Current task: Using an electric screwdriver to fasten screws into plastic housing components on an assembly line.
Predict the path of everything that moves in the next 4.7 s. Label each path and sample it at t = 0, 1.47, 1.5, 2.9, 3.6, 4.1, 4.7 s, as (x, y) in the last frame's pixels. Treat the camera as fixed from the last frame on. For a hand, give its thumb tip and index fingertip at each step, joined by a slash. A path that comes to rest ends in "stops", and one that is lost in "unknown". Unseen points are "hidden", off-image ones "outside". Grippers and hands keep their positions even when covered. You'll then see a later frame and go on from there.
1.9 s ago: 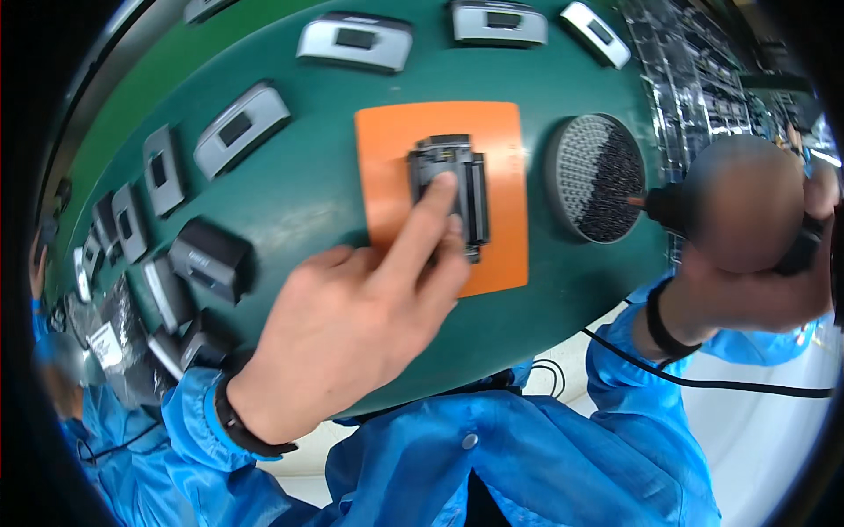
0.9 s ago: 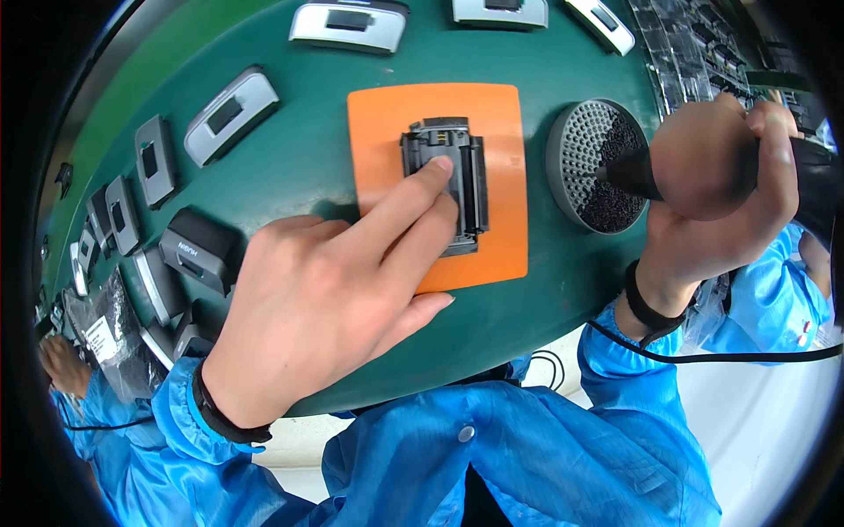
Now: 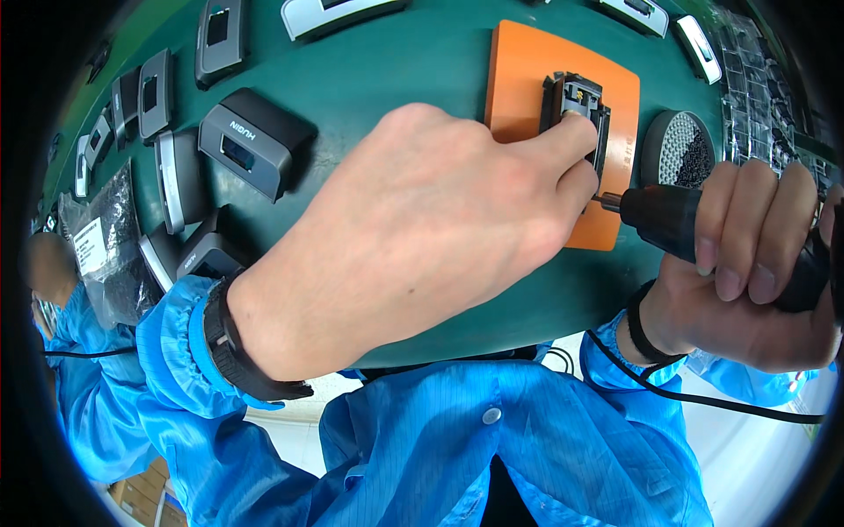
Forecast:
black electric screwdriver: (738, 237) (795, 236) (792, 234) (767, 247) (759, 257) hidden (784, 361)
left hand: (490, 234)/(537, 172) (485, 250)/(532, 168) (486, 249)/(532, 167) (508, 230)/(542, 159) (525, 242)/(544, 153) (551, 242)/(555, 167) unknown

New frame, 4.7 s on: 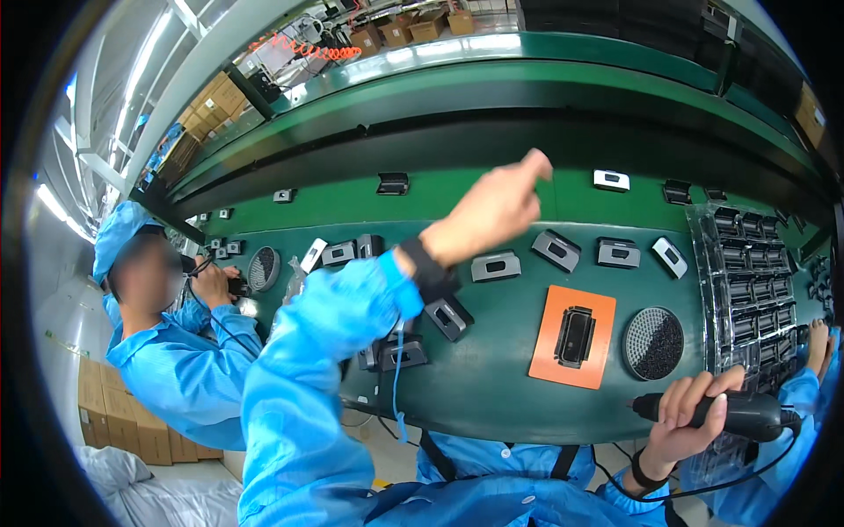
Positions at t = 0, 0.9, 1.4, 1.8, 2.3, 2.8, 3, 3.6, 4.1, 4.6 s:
black electric screwdriver: (719, 412) (717, 455) (720, 430) (735, 409) (593, 474) (516, 441) (515, 450) (506, 442) stops
round gray screw tray: (653, 344) (653, 344) (653, 344) (653, 344) (653, 344) (653, 344) (651, 341) (657, 342) (662, 333) (663, 326)
black and silver plastic housing: (611, 179) (616, 183) (575, 336) stops
left hand: (531, 201)/(534, 191) (609, 178)/(595, 160) (559, 329)/(568, 324) (547, 335)/(558, 327) (547, 409)/(583, 362) (522, 454)/(506, 414) (530, 465)/(519, 431) (531, 456)/(522, 425) (534, 456)/(533, 424) (536, 456)/(535, 426)
right hand: (724, 396)/(715, 393) (718, 434)/(712, 435) (721, 410)/(715, 411) (716, 390)/(721, 389) (579, 459)/(619, 414) (623, 380)/(697, 341) (624, 354)/(695, 321) (636, 359)/(697, 315) (642, 350)/(700, 305) (642, 343)/(699, 301)

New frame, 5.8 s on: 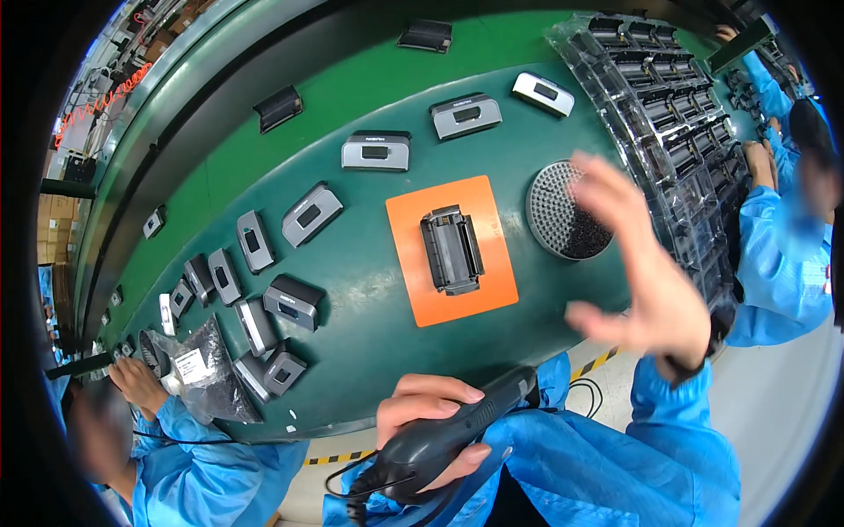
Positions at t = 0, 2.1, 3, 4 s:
black electric screwdriver: (448, 432) hidden (618, 152) (499, 166)
left hand: (497, 442)/(453, 400) (464, 332)/(455, 274) (457, 333)/(449, 283) (455, 315)/(455, 283)

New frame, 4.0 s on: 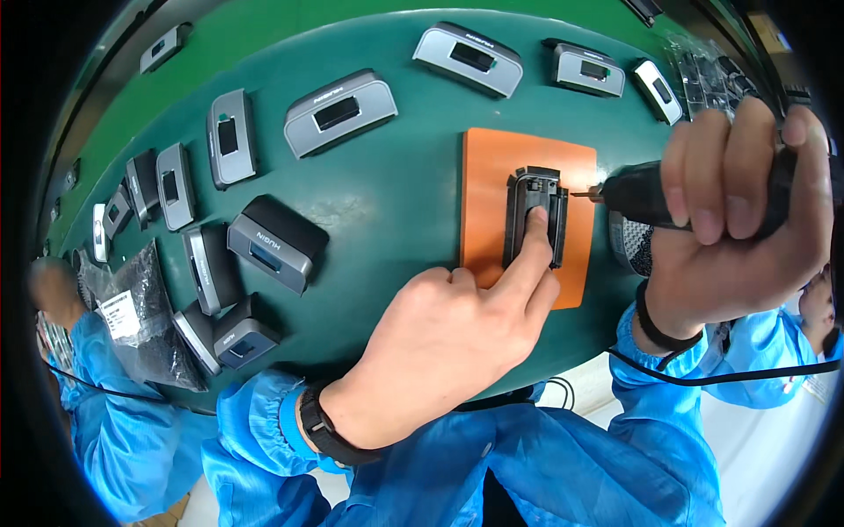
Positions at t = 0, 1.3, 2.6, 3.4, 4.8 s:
black electric screwdriver: (732, 192) (783, 221) (753, 198) (708, 203) (699, 246)
left hand: (493, 301)/(508, 262) (490, 318)/(507, 265) (477, 322)/(501, 262) (494, 297)/(504, 273) (492, 295)/(510, 268)

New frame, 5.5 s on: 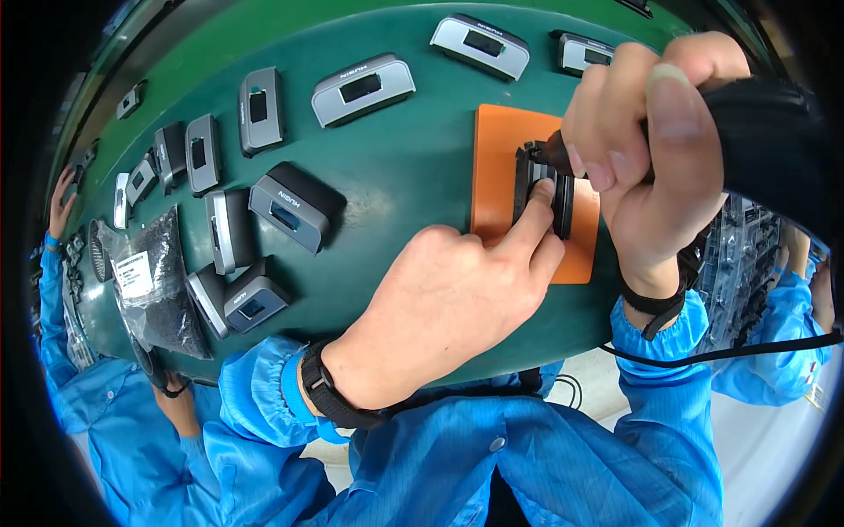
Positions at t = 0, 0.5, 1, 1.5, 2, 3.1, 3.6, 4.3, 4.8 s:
black electric screwdriver: (705, 142) (777, 262) (773, 321) (765, 293) (770, 244) (755, 207) (743, 205) (754, 192) (705, 251)
black and silver plastic housing: (542, 194) (554, 197) (596, 231) (543, 198) (536, 198) (542, 196) stops
left hand: (508, 282)/(522, 234) (502, 242)/(523, 229) (594, 207)/(585, 208) (498, 265)/(528, 227) (498, 269)/(531, 211) (500, 276)/(515, 218) (502, 297)/(508, 222) (497, 295)/(515, 225) (489, 285)/(515, 228)
right hand: (698, 96)/(668, 77) (833, 294)/(828, 270) (803, 309)/(794, 299) (807, 287)/(798, 281) unknown

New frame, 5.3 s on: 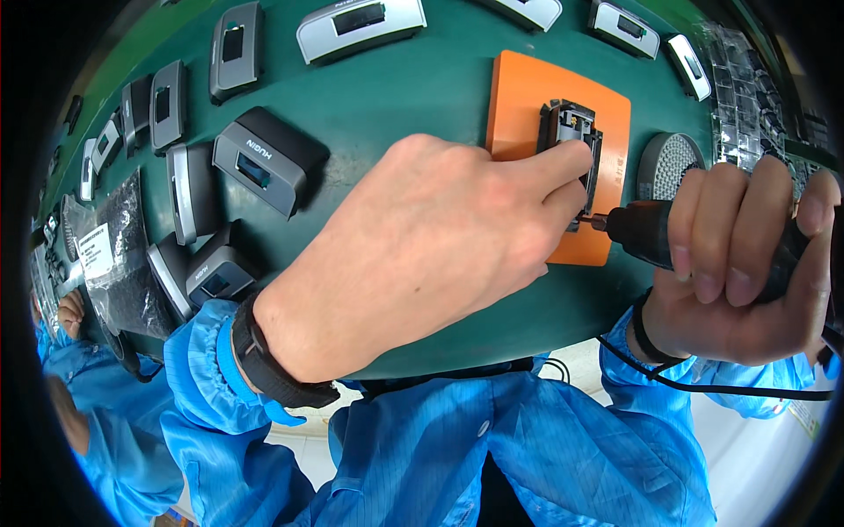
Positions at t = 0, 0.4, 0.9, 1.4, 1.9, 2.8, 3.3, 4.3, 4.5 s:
black electric screwdriver: (738, 248) (738, 250) (803, 256) (785, 225) (784, 220) (742, 232) (733, 221) (805, 294) (760, 297)
black and silver plastic housing: (568, 163) (568, 163) (568, 163) (568, 163) (568, 163) (568, 163) (568, 163) (569, 169) (661, 257)
left hand: (498, 254)/(531, 194) (499, 256)/(527, 197) (498, 268)/(531, 194) (500, 265)/(531, 188) (504, 266)/(533, 188) (517, 251)/(541, 168) (527, 257)/(548, 163) (504, 202)/(539, 183) (650, 279)/(605, 271)
right hand: (825, 267)/(801, 213) (812, 256)/(784, 205) unknown

